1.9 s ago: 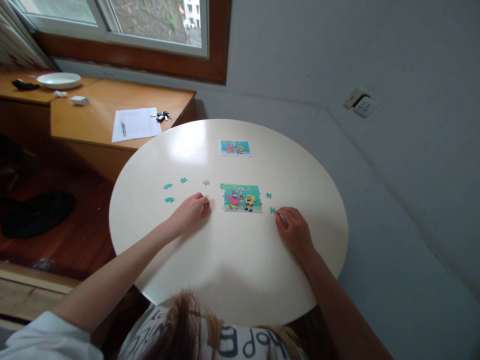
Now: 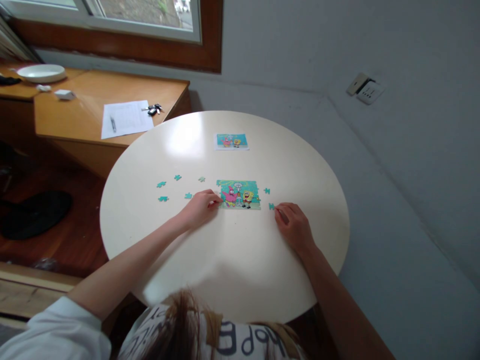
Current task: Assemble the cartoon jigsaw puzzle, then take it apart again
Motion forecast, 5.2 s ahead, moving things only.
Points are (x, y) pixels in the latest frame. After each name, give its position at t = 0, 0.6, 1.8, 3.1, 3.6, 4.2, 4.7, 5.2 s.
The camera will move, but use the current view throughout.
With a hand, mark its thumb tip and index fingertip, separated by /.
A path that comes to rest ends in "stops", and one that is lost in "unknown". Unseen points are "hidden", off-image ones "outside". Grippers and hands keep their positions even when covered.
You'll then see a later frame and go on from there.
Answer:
left hand: (216, 204)/(224, 206) (217, 204)/(223, 205) (212, 221)/(222, 207) (213, 222)/(223, 210) (214, 221)/(221, 213) (189, 208)/(187, 185) (156, 201)/(153, 186) (198, 182)/(195, 178)
right hand: (277, 211)/(273, 211) (277, 211)/(273, 211) (276, 211)/(273, 212) (249, 220)/(240, 207) (249, 220)/(241, 207) (256, 217)/(247, 201) (285, 206)/(280, 192) (283, 207)/(276, 195)

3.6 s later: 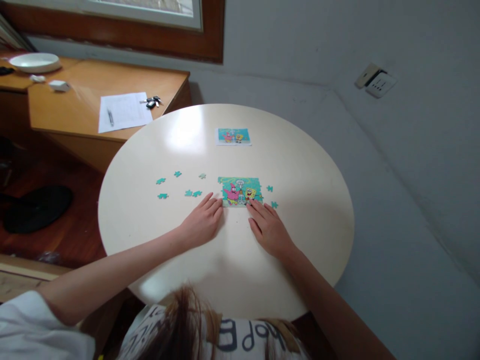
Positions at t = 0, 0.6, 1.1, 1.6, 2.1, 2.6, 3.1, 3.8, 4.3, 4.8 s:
pale green jigsaw piece: (202, 176) (202, 176) (202, 176) (202, 176) (200, 177) (208, 178) (208, 181) (255, 204) (267, 201) (264, 204)
left hand: (215, 219)/(223, 211) (190, 206)/(187, 182) (156, 198)/(153, 183) (199, 179)/(196, 175) (200, 178)/(203, 175) (210, 181)/(212, 177) (208, 185)/(210, 182) (255, 203)/(250, 204) (252, 209)/(258, 202) (252, 219)/(258, 208)
right hand: (251, 219)/(243, 205) (258, 216)/(249, 199) (288, 204)/(283, 190) (286, 205)/(278, 193) (285, 205)/(277, 194) (283, 206)/(275, 198) (283, 206)/(275, 198) (255, 206)/(255, 210) (269, 198)/(267, 205) (268, 201)/(267, 207)

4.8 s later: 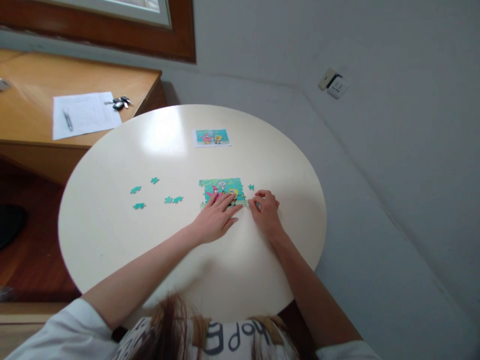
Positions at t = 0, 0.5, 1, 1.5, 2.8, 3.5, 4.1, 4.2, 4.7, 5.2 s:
right hand: (250, 200)/(250, 206) (250, 199)/(250, 205) (250, 200)/(251, 206) (249, 201)/(251, 209) (261, 195)/(261, 203) stops

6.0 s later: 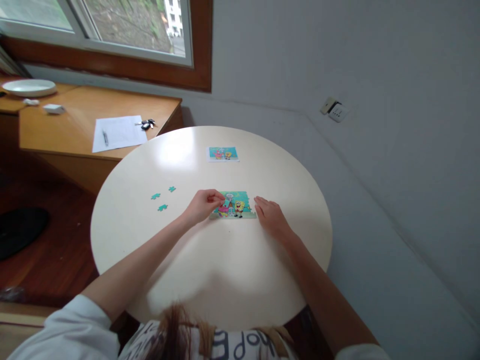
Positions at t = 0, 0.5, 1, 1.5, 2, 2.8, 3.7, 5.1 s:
turquoise jigsaw piece: (223, 200) (231, 201) (239, 198) (250, 193) stops
left hand: (228, 203)/(223, 203) (233, 201)/(227, 200) (234, 201)/(230, 201) (231, 209)/(236, 206) (231, 211)/(237, 208) stops
right hand: (257, 206)/(251, 201) (242, 201)/(238, 204) (240, 195)/(241, 198) (248, 192)/(250, 196) (248, 193)/(253, 197) (248, 195)/(254, 196) (279, 175)/(281, 186) (278, 177)/(281, 187)

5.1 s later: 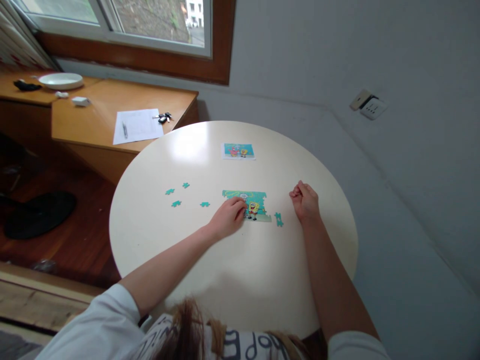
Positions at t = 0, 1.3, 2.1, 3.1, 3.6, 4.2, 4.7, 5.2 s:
turquoise jigsaw piece: (186, 185) (186, 185) (186, 185) (186, 184) (186, 185) (209, 189) (218, 192) (218, 194)
left hand: (243, 210)/(248, 211) (241, 208)/(247, 210) (185, 179)/(184, 179) (187, 186)/(187, 184) (187, 186)/(187, 184) (210, 186)/(207, 187) (220, 192)/(215, 188) (220, 198)/(218, 191)
right hand: (298, 179)/(300, 190) (298, 180)/(299, 190) (296, 180)/(298, 190) (292, 180)/(294, 190) (286, 183)/(290, 192) stops

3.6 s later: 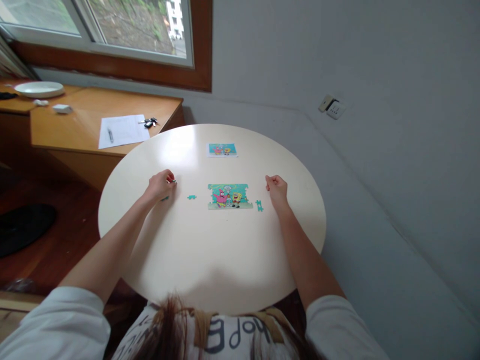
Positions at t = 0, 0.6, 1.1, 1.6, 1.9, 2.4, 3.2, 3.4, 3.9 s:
turquoise jigsaw piece: (173, 182) (194, 182) (203, 184) (203, 186) (203, 187) (209, 195) (210, 200) stops
left hand: (175, 184)/(175, 181) (195, 180)/(193, 181) (205, 184)/(201, 182) (205, 189)/(204, 184) (206, 189)/(207, 185) (208, 194)/(210, 194) (209, 199)/(212, 200) stops

